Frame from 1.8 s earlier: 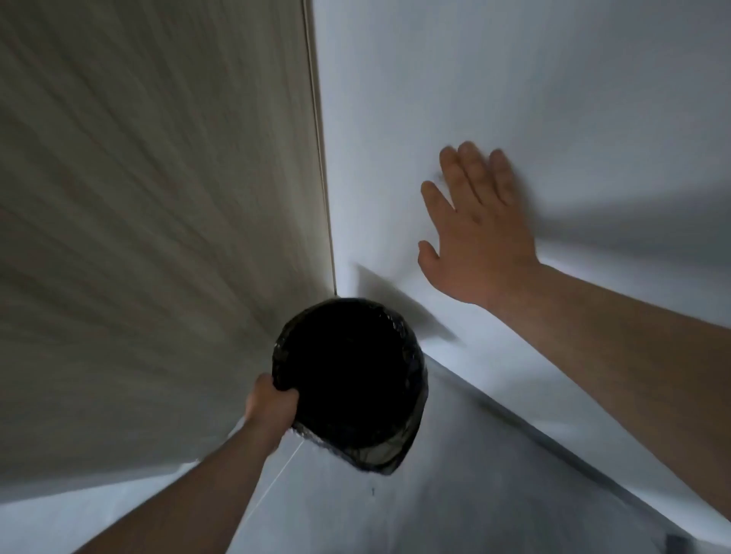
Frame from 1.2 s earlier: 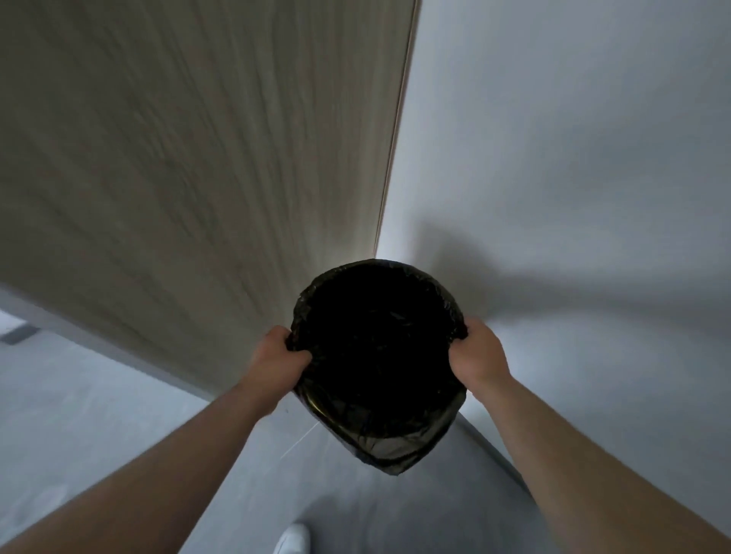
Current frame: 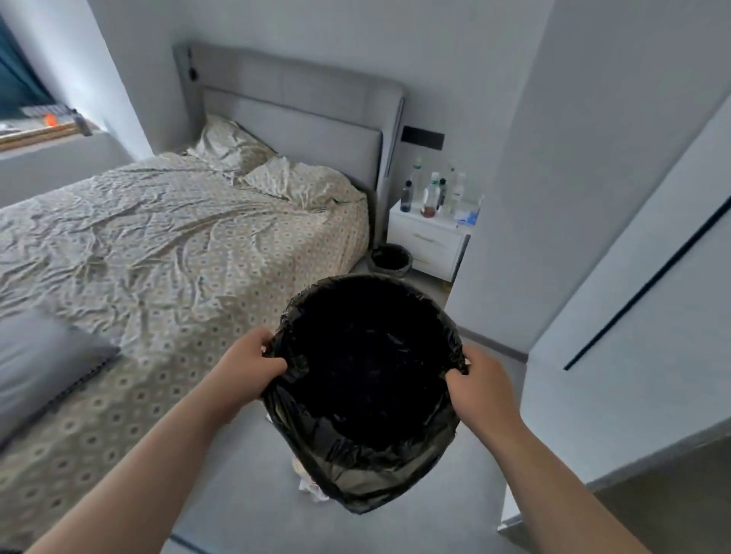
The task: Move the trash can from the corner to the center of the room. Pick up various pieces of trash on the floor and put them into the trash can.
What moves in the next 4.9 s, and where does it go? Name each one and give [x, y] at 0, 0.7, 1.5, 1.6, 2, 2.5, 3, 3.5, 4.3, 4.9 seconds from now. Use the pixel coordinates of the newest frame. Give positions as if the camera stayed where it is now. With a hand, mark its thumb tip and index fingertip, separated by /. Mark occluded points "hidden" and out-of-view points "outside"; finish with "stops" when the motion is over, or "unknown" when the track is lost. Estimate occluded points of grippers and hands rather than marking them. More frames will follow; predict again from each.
black-lined patterned trash can: [365, 383] [335, 265] [322, 289] [330, 305] [356, 360] [375, 393] [431, 463] [431, 477] stops
white tote bag with handles: hidden [359, 426] [359, 426] [359, 426] [359, 426] [359, 426] [359, 426] [359, 426] [359, 426] [355, 456]
left hand: [279, 365]/[284, 355] [273, 259]/[275, 252] [289, 275]/[293, 271] [299, 291]/[303, 286] [331, 343]/[330, 341] [355, 371]/[356, 369] [413, 428]/[415, 427] [417, 441]/[419, 439] [332, 422]/[331, 421] [332, 421]/[328, 402]
right hand: [459, 374]/[453, 375] [398, 254]/[400, 257] [368, 296]/[365, 296] [375, 314]/[372, 313] [392, 372]/[392, 374] [409, 410]/[408, 412] [462, 498]/[458, 491] [461, 513]/[459, 504] [374, 433]/[372, 436] [370, 458]/[380, 454]

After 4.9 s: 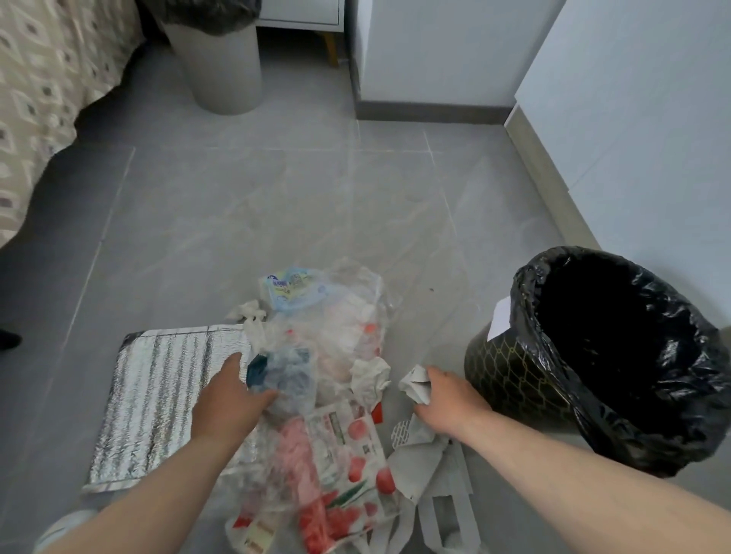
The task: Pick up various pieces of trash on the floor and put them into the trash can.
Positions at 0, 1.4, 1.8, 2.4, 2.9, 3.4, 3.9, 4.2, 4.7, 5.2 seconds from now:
large clear plastic bag: [303, 417] [393, 214] hidden [712, 329] [627, 345] [627, 345] [627, 345] hidden hidden hidden
white tote bag with handles: [428, 457] [669, 325] outside outside outside outside [683, 352] [598, 374] [555, 367] [574, 377]
left hand: [281, 389]/[241, 354] [234, 131]/[222, 103] outside [641, 260]/[642, 267] [634, 343]/[616, 296] [586, 366]/[551, 283] [584, 385]/[550, 277] [575, 383]/[550, 277] [573, 385]/[549, 276] [629, 375]/[558, 257]
right hand: [415, 405]/[422, 380] outside outside outside outside outside [715, 321]/[724, 265] [597, 361]/[586, 316] [533, 390]/[544, 318] [621, 318]/[618, 264]

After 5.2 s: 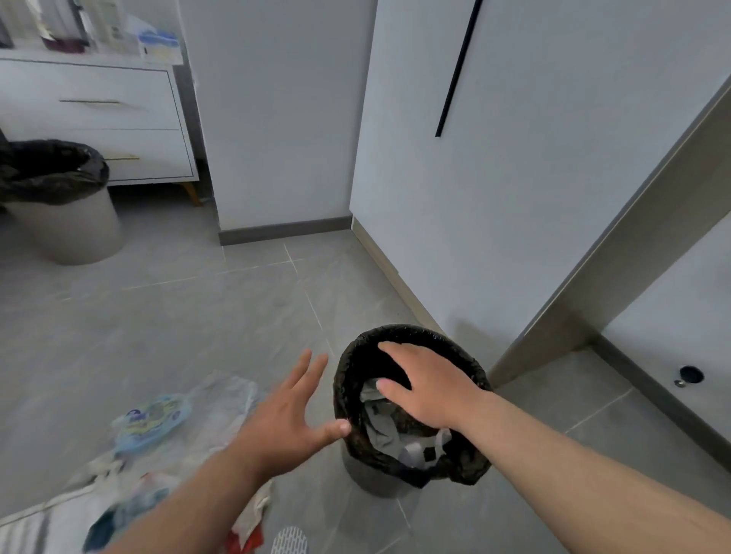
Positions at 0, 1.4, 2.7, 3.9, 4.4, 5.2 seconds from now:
round printed seal: [290, 541] [275, 548] [447, 379] hidden hidden hidden
white and teal plastic pouch: [128, 512] [128, 512] [128, 512] [139, 530] [89, 493] [235, 352]
orange wrapper with translucent bag: [249, 520] [249, 520] hidden [214, 499] [207, 501] [382, 381]
left hand: [356, 425]/[326, 346] [252, 491]/[250, 468] [395, 428]/[372, 372] [110, 534]/[111, 526] [61, 509]/[61, 496] [210, 374]/[211, 361]
right hand: [375, 379]/[378, 337] [282, 541]/[289, 522] [448, 377]/[444, 358] [195, 489]/[213, 476] [222, 484]/[217, 480] [399, 359]/[388, 347]

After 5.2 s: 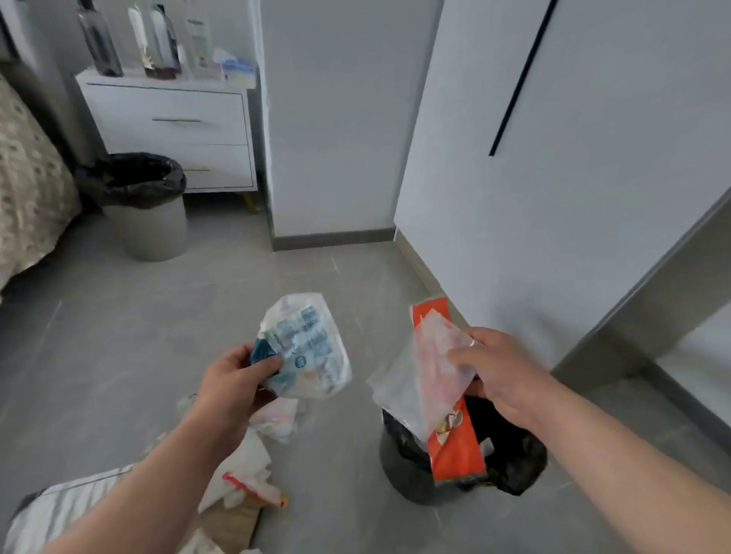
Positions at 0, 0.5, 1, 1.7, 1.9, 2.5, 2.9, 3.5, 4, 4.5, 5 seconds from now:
white and teal plastic pouch: [300, 346] [456, 384] [437, 422] hidden hidden hidden hidden hidden hidden hidden hidden
orange wrapper with translucent bag: [434, 383] [523, 375] [480, 368] [453, 368] stops
red tulip-print package: outside outside outside outside outside outside outside [298, 419] [447, 404] [416, 420] [424, 418]
thin orange snack wrapper: [254, 490] [254, 490] [254, 490] [254, 490] [254, 490] [260, 466] [253, 483] [380, 328] [506, 336] hidden hidden
left hand: [279, 363]/[280, 352] [443, 379]/[426, 367] [425, 441]/[391, 370] [364, 444]/[342, 407] [240, 505]/[239, 498] outside outside [251, 419]/[257, 413] [437, 400]/[415, 368] [444, 457]/[401, 364] [441, 441]/[406, 368]
right hand: [450, 363]/[440, 352] [555, 359]/[552, 345] [507, 367]/[502, 356] [427, 361]/[423, 353] [320, 391]/[311, 390] [257, 502]/[263, 491] [265, 489]/[261, 496] [385, 340]/[386, 352] [517, 356]/[510, 366] [428, 441]/[431, 387] [430, 445]/[441, 423]

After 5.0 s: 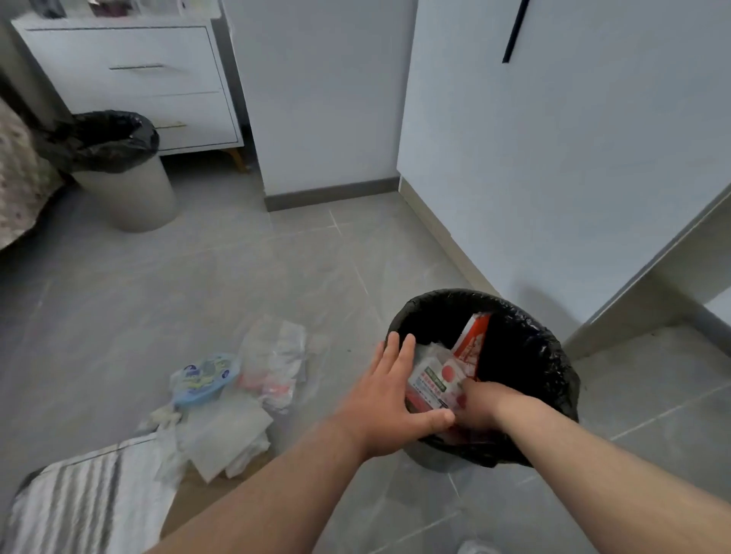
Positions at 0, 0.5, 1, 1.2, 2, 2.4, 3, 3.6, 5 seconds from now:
flat white plastic sleeve: [223, 434] [223, 434] [223, 434] [231, 426] [144, 411] [133, 372] [436, 344] [441, 381] [441, 381]
crumpled clear wrapper with label: [249, 455] [249, 455] [249, 455] [249, 455] [238, 424] [246, 373] [541, 268] [458, 348] [493, 390]
brown cardboard piece: [206, 493] [206, 493] [206, 493] [206, 493] [206, 493] [206, 493] [206, 493] [206, 493] [224, 489]
left hand: [452, 414]/[409, 329] [197, 485]/[188, 472] [231, 457]/[223, 428] [219, 449]/[217, 449] [128, 430]/[129, 422] [110, 396]/[113, 390] [432, 360]/[432, 340] [464, 438]/[406, 340] [202, 502]/[181, 501]
right hand: [442, 414]/[456, 388] [279, 338]/[274, 341] [281, 413]/[279, 415] [284, 422]/[283, 421] [248, 432]/[247, 444] [266, 398]/[278, 402] [562, 291]/[557, 293] [494, 376]/[493, 362] outside/[250, 526]

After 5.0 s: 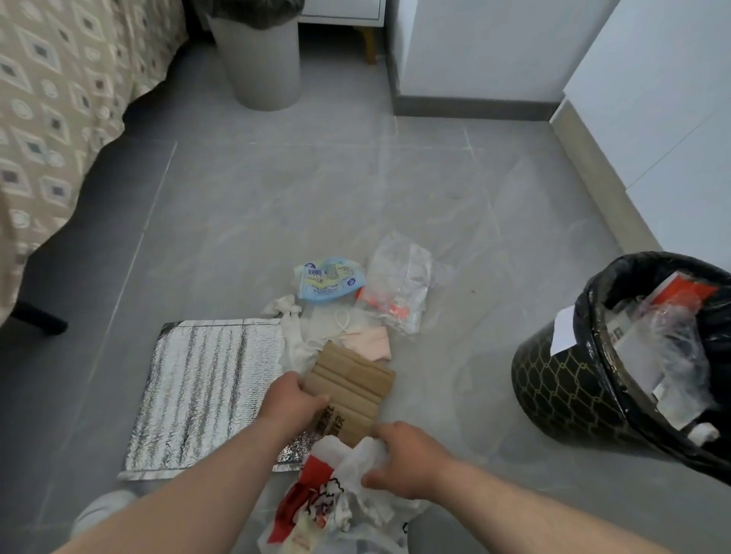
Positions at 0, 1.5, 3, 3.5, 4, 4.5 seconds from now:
brown cardboard piece: [347, 392] [312, 372] [641, 363] [593, 369] [593, 369] hidden
white plastic bag with red print: [337, 497] [352, 489] outside outside [640, 344] outside
left hand: [329, 398]/[313, 392] [297, 377]/[283, 375] outside/[696, 343] [712, 436]/[632, 295] [702, 431]/[622, 296] [428, 396]/[404, 375]
right hand: [360, 478]/[369, 432] [379, 469]/[388, 463] outside outside [627, 408]/[615, 388] [720, 307]/outside

